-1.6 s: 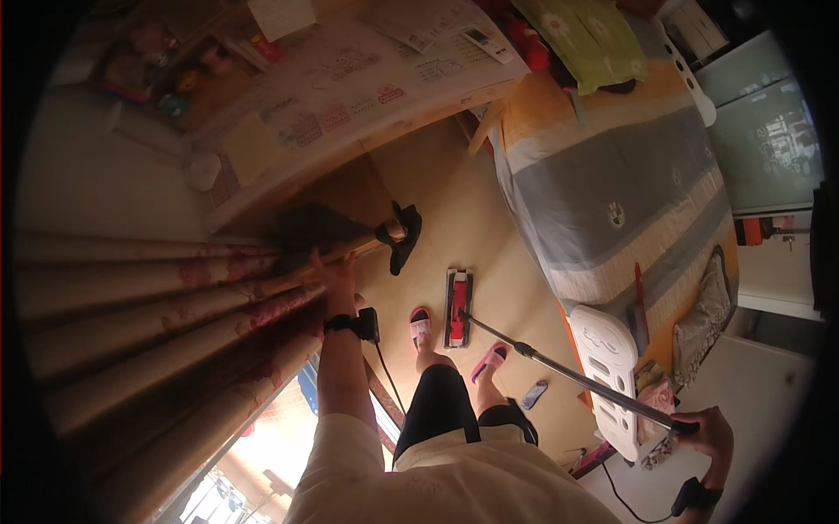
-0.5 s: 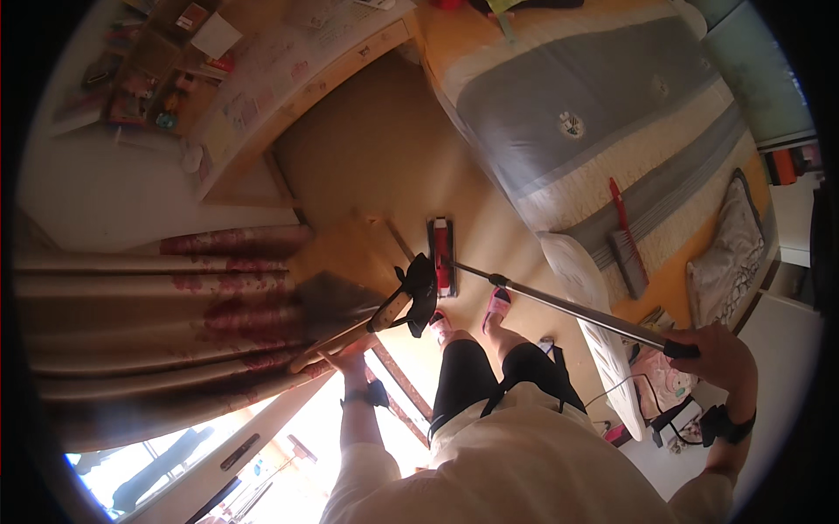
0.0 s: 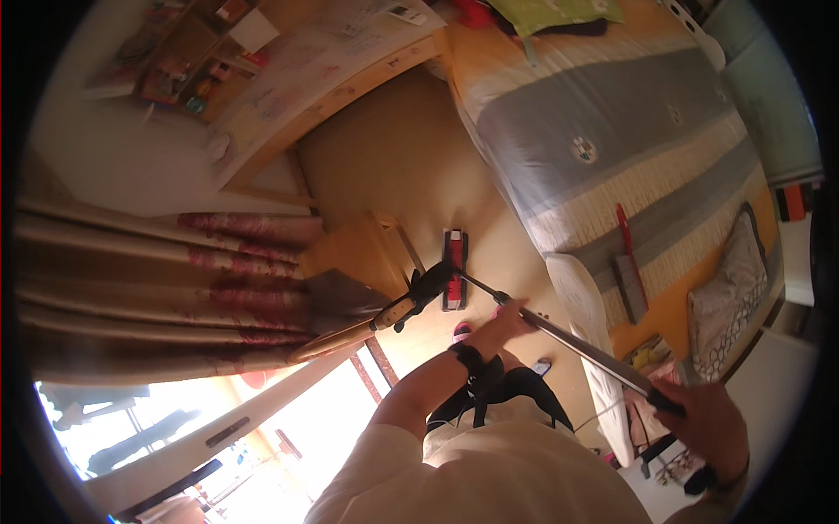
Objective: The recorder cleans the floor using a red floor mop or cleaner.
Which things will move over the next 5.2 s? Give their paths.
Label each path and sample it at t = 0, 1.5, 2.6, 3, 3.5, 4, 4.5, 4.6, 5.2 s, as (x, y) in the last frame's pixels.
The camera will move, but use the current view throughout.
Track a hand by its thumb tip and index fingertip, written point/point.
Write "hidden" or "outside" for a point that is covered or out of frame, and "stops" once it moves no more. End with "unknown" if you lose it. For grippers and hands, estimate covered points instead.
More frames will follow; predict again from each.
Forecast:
red flat mop with metal pole: (502, 299) (402, 167) (385, 116) (400, 122) (455, 98) (407, 107) (413, 119) (422, 113) (457, 106)
left hand: (525, 297)/(532, 308) (473, 203)/(464, 198) (413, 154)/(414, 157) (405, 159)/(406, 161) (511, 135)/(508, 142) (445, 151)/(444, 155) (412, 156)/(415, 159) (425, 155)/(428, 159) (481, 160)/(477, 165)
right hand: (660, 420)/(662, 384) (544, 223)/(541, 210) (475, 162)/(465, 145) (462, 166)/(458, 152) (575, 187)/(571, 172) (501, 174)/(494, 156) (472, 166)/(468, 160) (486, 168)/(483, 161) (512, 213)/(514, 209)

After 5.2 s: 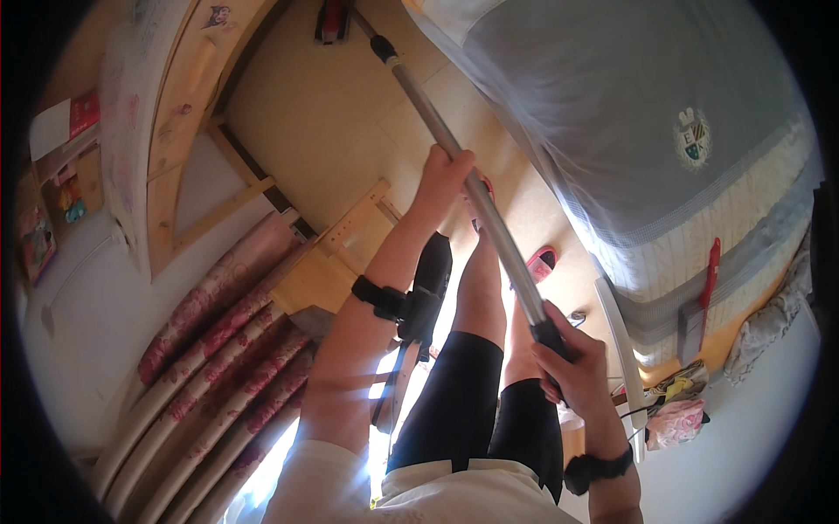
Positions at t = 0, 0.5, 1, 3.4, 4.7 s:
red flat mop with metal pole: (385, 51) (441, 177) (367, 98) (319, 142) (267, 244)
left hand: (468, 153)/(461, 157) (529, 298)/(511, 283) (483, 201)/(468, 197) (459, 198)/(448, 202) (384, 230)/(390, 246)
right hand: (536, 351)/(542, 307) (567, 452)/(575, 415) (545, 395)/(549, 351) (539, 374)/(532, 344) (485, 375)/(486, 332)

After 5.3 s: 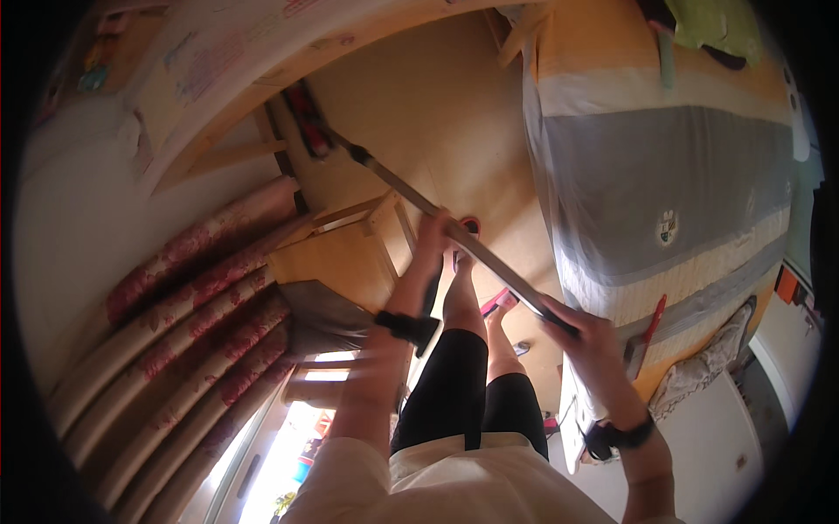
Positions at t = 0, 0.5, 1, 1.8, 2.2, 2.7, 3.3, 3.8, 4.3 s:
red flat mop with metal pole: (361, 156) (398, 165) (518, 267) (437, 125) (496, 148) (527, 319) (543, 431) (481, 486) (455, 416)
wooden chair: (336, 286) (336, 286) (336, 286) (336, 286) (336, 286) (336, 286) (347, 292) (346, 265) (351, 278)
left hand: (445, 213)/(446, 221) (475, 239)/(469, 235) (575, 341)/(567, 353) (485, 180)/(477, 198) (535, 231)/(517, 219) (554, 384)/(540, 392) (428, 380)/(429, 376) (333, 351)/(333, 345) (365, 346)/(363, 337)
right hand: (549, 327)/(549, 297) (555, 356)/(555, 333) (601, 454)/(609, 438) (570, 323)/(562, 290) (566, 377)/(557, 351) (567, 482)/(565, 468) (604, 496)/(598, 498) outside outside

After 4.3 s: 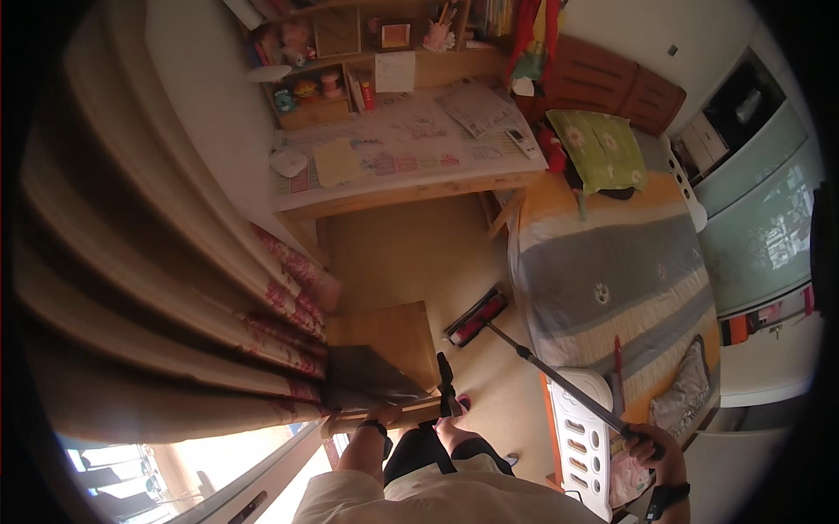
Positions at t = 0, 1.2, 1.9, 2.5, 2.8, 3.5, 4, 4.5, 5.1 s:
red flat mop with metal pole: (524, 352) (555, 344) (553, 292) (574, 308) (580, 353) (480, 361) (425, 404) (412, 401) (421, 436)
wooden chair: (380, 367) (403, 258) (382, 247) (372, 231) stops
left hand: (401, 407)/(395, 407) (410, 269)/(402, 282) (385, 221)/(380, 239) (484, 272)/(483, 280) (560, 384)/(549, 410) (470, 374)/(470, 378) (429, 442)/(420, 436) (423, 436)/(411, 435) (423, 454)/(418, 458)
right hand: (638, 429)/(632, 432) (615, 465)/(606, 456) (642, 397)/(629, 394) (642, 412)/(630, 408) (621, 471)/(611, 449) (559, 466)/(546, 454) outside outside outside

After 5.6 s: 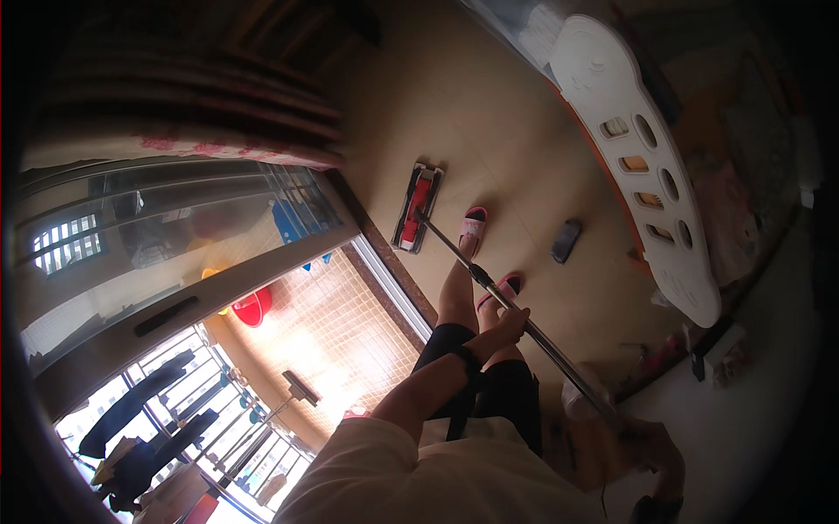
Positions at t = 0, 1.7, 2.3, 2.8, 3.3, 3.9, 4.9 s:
red flat mop with metal pole: (481, 276) (485, 116) (451, 36) (456, 42) (449, 33) (468, 36) (474, 39)
left hand: (522, 308)/(519, 318) (522, 174)/(512, 183) (478, 113)/(468, 111) (492, 124)/(491, 130) (419, 205)/(421, 211) (368, 328)/(356, 342) (335, 324)/(326, 331)
right hand: (626, 448)/(621, 428) (587, 315)/(588, 294) (504, 164)/(504, 161) (392, 288)/(382, 277) (483, 207)/(473, 201) (489, 200)/(484, 200) (487, 203)/(488, 200)

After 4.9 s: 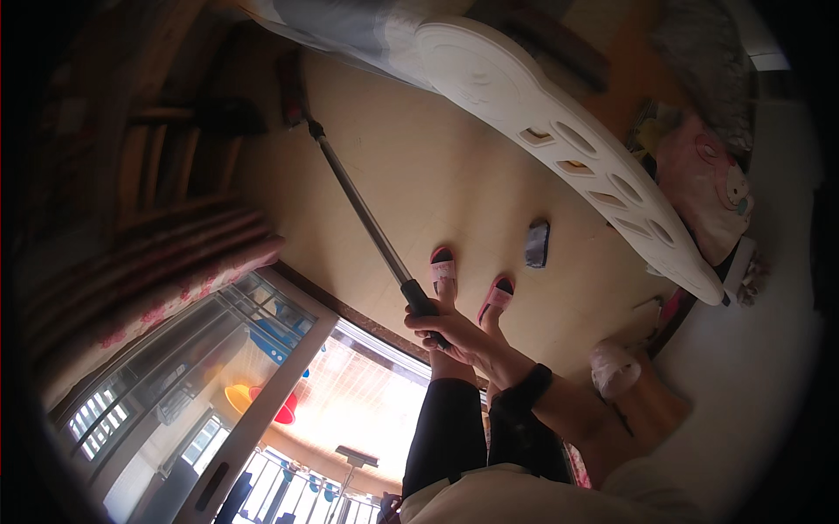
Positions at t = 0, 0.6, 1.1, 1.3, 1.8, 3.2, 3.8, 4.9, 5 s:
red flat mop with metal pole: (316, 130) (318, 131) (307, 122) (293, 130) (302, 193) (330, 115) (448, 223) (307, 104) (310, 106)
left hand: (341, 437)/(338, 443) (320, 433)/(317, 438) (383, 398)/(386, 394) (353, 232)/(392, 236) (375, 217)/(370, 230) (366, 155)/(362, 161) (482, 291)/(474, 292) (345, 162)/(326, 164) (348, 164)/(330, 167)
right hand: (409, 324)/(412, 312) (430, 312)/(430, 300) (428, 289)/(438, 265) (432, 314)/(431, 284) (508, 427)/(512, 373) (444, 269)/(443, 240) (541, 430)/(544, 400) (390, 251)/(392, 227) (396, 255)/(398, 230)

